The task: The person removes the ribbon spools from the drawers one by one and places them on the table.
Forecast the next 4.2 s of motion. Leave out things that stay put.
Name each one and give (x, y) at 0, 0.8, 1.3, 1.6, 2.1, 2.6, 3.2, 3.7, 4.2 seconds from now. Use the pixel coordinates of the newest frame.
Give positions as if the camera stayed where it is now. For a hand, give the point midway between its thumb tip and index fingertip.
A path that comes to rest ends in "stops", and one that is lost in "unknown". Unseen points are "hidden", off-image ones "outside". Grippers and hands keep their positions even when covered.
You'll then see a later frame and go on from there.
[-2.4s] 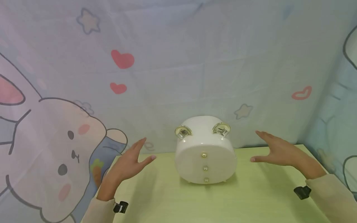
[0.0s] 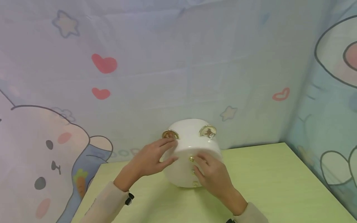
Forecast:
white arched drawer with gold knob: (191, 157) (190, 157) (190, 157) (190, 157) (191, 158) (191, 161) (192, 170) (194, 175) (195, 179)
right hand: (192, 159) (190, 157) (189, 156) (189, 155) (191, 158) (192, 164) (193, 171) (195, 178) (194, 181)

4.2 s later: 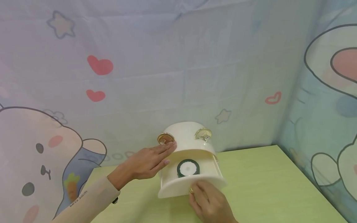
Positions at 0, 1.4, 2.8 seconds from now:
right hand: (191, 184) (188, 191) (201, 158)

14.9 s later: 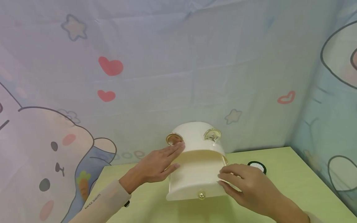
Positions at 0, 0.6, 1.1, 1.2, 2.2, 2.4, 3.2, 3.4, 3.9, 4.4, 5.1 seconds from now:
white arched drawer with gold knob: (200, 185) (200, 185) (201, 185) (201, 185) (200, 183) (200, 181) (199, 166) (198, 163) (197, 160) stops
right hand: (217, 176) (200, 199) (199, 202) (199, 200) (199, 191) (200, 187) (195, 173) (195, 169) (194, 164) stops

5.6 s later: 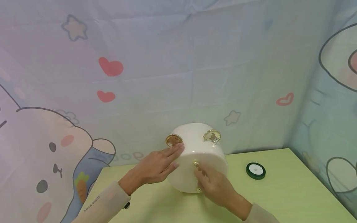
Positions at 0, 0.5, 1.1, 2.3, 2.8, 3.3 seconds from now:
white rectangular drawer with gold knob: (195, 177) (195, 177) (195, 177) (197, 184) (199, 190) (200, 199)
right hand: (194, 170) (195, 176) (194, 174) (196, 183) (197, 190) (198, 203)

